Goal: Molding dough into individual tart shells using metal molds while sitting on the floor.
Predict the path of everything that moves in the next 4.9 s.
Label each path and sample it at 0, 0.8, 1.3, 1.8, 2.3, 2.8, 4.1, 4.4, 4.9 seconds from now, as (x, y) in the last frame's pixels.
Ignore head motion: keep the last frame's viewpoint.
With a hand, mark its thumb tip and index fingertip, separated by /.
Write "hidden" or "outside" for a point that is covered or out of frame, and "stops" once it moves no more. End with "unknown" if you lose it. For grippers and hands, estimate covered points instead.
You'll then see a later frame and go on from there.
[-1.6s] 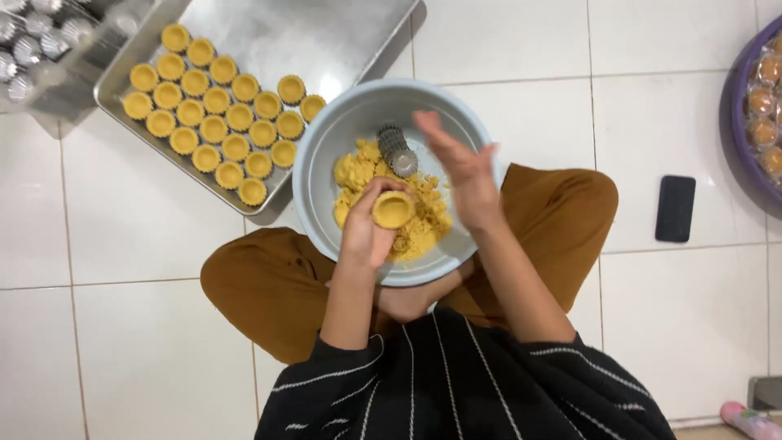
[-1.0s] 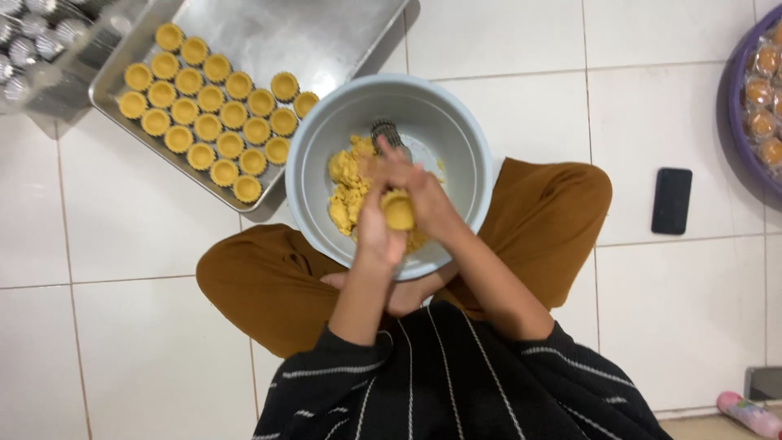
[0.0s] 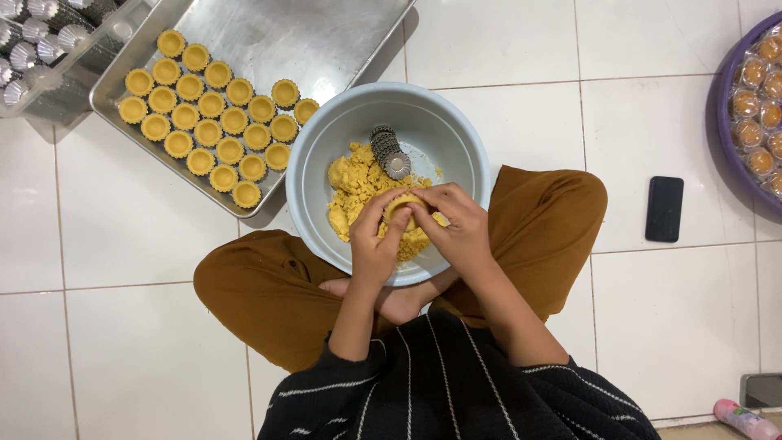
fluted metal tart mold lined with yellow dough: (403, 211) (399, 227) (395, 230) (393, 229) (396, 234) (392, 226) (399, 244) stops
left hand: (406, 207)/(404, 189) (398, 215)/(401, 201) (398, 218)/(397, 204) (402, 218)/(399, 198) (402, 220)/(401, 207) (393, 218)/(383, 206) (405, 233)/(399, 222) (412, 235)/(401, 217) (403, 235)/(400, 225)
right hand: (414, 205)/(412, 190) (408, 221)/(401, 202) (406, 222)/(400, 209) (409, 199)/(408, 195) (405, 218)/(402, 207) (411, 205)/(402, 200) (406, 230)/(402, 224) (416, 211)/(415, 210) (408, 232)/(403, 224)

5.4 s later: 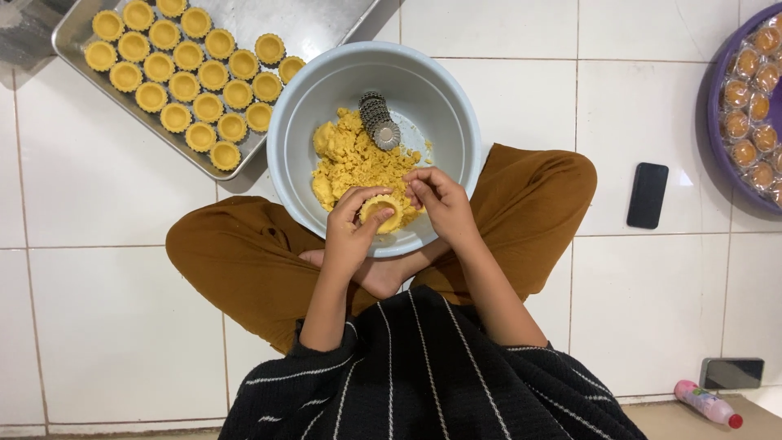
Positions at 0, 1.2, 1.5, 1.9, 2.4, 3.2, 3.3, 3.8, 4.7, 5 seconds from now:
fluted metal tart mold lined with yellow dough: (380, 213) (387, 216) (388, 212) (389, 216) (379, 210) (375, 214) (373, 214) (387, 216) (370, 197) (367, 198)
left hand: (393, 206)/(389, 187) (394, 207)/(393, 194) (396, 204)/(389, 182) (396, 208)/(396, 196) (342, 190)/(368, 191) (338, 188)/(372, 190) (338, 188)/(372, 190) (378, 180)/(388, 173) (363, 171)/(357, 180) (364, 170)/(356, 178)
right hand: (416, 183)/(407, 180) (396, 201)/(392, 193) (428, 177)/(424, 170) (399, 204)/(397, 197) (403, 187)/(403, 179) (376, 208)/(372, 198) (375, 203)/(369, 196) (381, 174)/(355, 181) (371, 182)/(368, 171) (372, 187)/(369, 175)

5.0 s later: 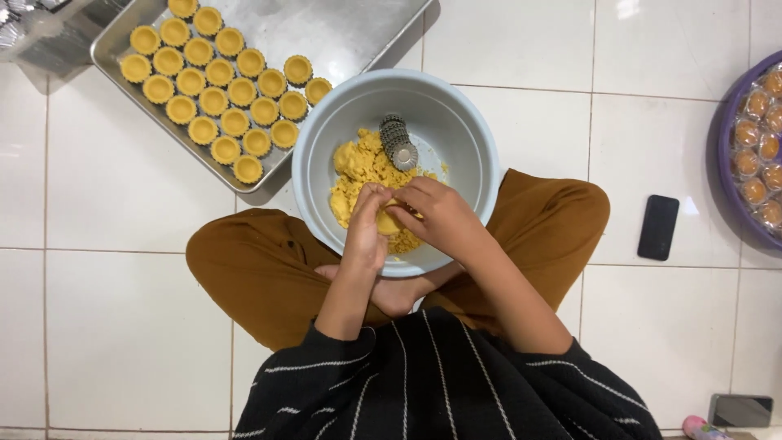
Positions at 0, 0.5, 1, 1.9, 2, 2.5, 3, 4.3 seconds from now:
fluted metal tart mold lined with yellow dough: (387, 219) (380, 217) (395, 207) (392, 210) (393, 209) (393, 210) (407, 220) (390, 206)
left hand: (385, 191)/(377, 198) (375, 190)/(370, 195) (386, 202)/(390, 185) (381, 206)/(379, 193) (382, 207)/(378, 197) (350, 194)/(389, 185) (400, 192)/(408, 176) (370, 198)/(369, 192)
right hand: (394, 209)/(392, 197) (387, 208)/(387, 201) (399, 204)/(400, 193) (398, 205)/(397, 191) (401, 204)/(396, 190) (448, 185)/(408, 169) (409, 193)/(382, 179) (402, 199)/(403, 185)

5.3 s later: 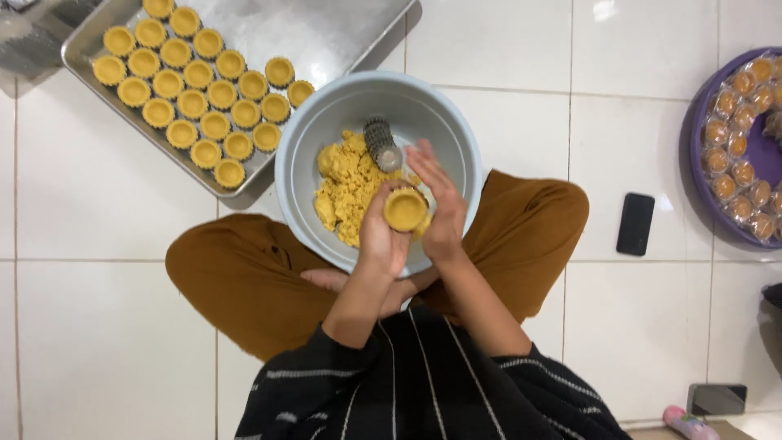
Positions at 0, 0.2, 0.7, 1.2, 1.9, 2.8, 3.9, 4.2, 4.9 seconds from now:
fluted metal tart mold lined with yellow dough: (406, 209) (409, 205) (413, 207) (391, 205) (351, 193) hidden (268, 42) stops
fluted metal tart mold: (389, 158) (389, 158) (389, 158) (389, 158) (389, 158) (389, 158) (402, 150) (405, 149) (338, 167)
left hand: (383, 185)/(401, 186) (386, 178)/(408, 183) (397, 177)/(414, 181) (356, 171)/(373, 189) (322, 175)/(333, 172) (326, 44)/(313, 42) (412, 155)/(416, 152) (398, 158)/(407, 152) (339, 173)/(340, 174)
right hand: (450, 191)/(403, 157) (467, 174)/(406, 148) (437, 168)/(389, 150) (396, 211)/(409, 186) (415, 193)/(409, 175) (414, 264)/(431, 261) (407, 243)/(418, 229) (411, 252)/(419, 244) (405, 244)/(413, 248)

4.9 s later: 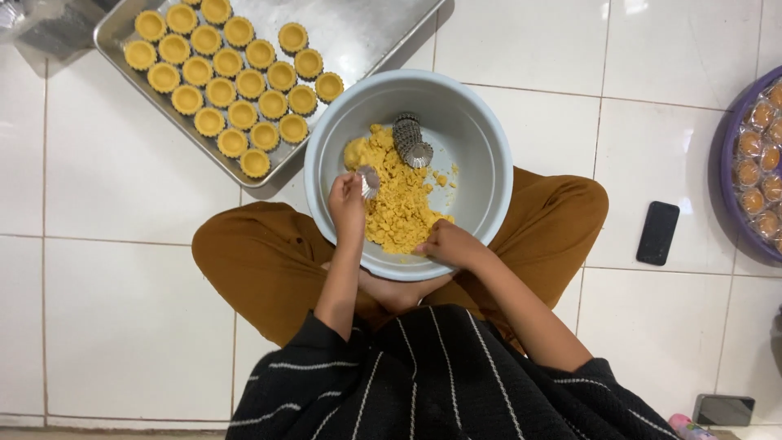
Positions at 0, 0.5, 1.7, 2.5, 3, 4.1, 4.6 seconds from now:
fluted metal tart mold: (365, 182) (350, 171) (347, 178) (352, 188) hidden (417, 218) (423, 214)
left hand: (357, 175)/(358, 177) (350, 170)/(353, 166) (353, 180)/(340, 167) (337, 169)/(346, 173) (366, 178)/(390, 186) (409, 201)/(403, 204) (417, 206)/(400, 205)
right hand: (419, 248)/(425, 252) (432, 253)/(431, 246) (398, 257)/(401, 251) (407, 258)/(424, 256) (382, 224)/(374, 186) (409, 211)/(415, 195) (414, 207)/(415, 191)

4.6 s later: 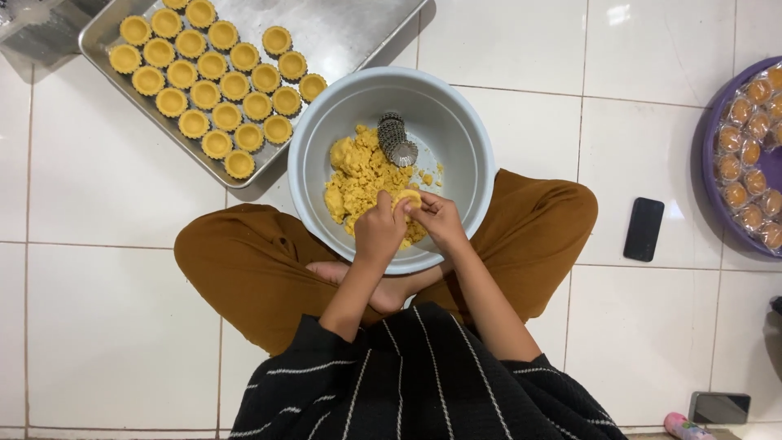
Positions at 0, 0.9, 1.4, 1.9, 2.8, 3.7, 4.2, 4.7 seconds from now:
right hand: (403, 205)/(405, 189) (407, 204)/(405, 198) (406, 205)/(404, 198) (403, 203)/(404, 194) (401, 210)/(414, 175) stops

